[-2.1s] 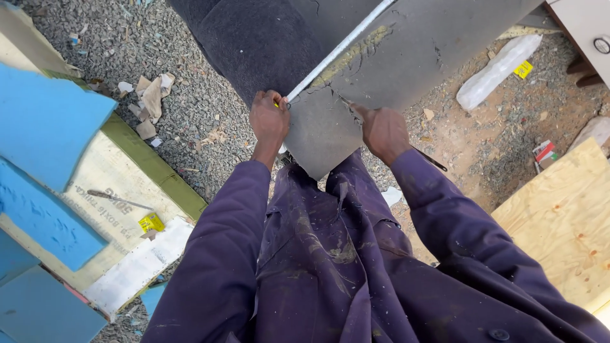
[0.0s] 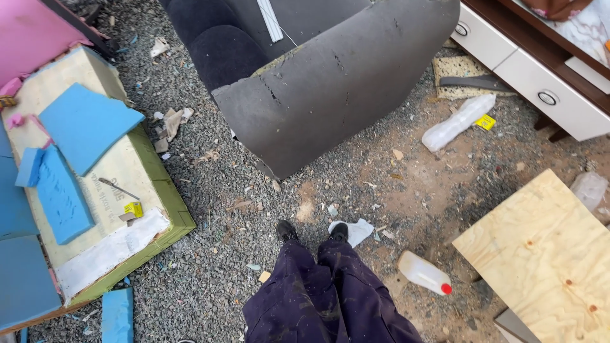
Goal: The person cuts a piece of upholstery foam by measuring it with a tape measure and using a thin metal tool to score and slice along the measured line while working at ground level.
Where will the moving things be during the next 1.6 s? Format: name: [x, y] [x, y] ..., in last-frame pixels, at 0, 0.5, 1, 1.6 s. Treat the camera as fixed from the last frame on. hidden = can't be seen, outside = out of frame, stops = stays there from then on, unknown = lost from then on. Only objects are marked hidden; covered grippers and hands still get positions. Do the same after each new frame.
thin metal cutting tool: hidden hidden [474, 311] [338, 174]

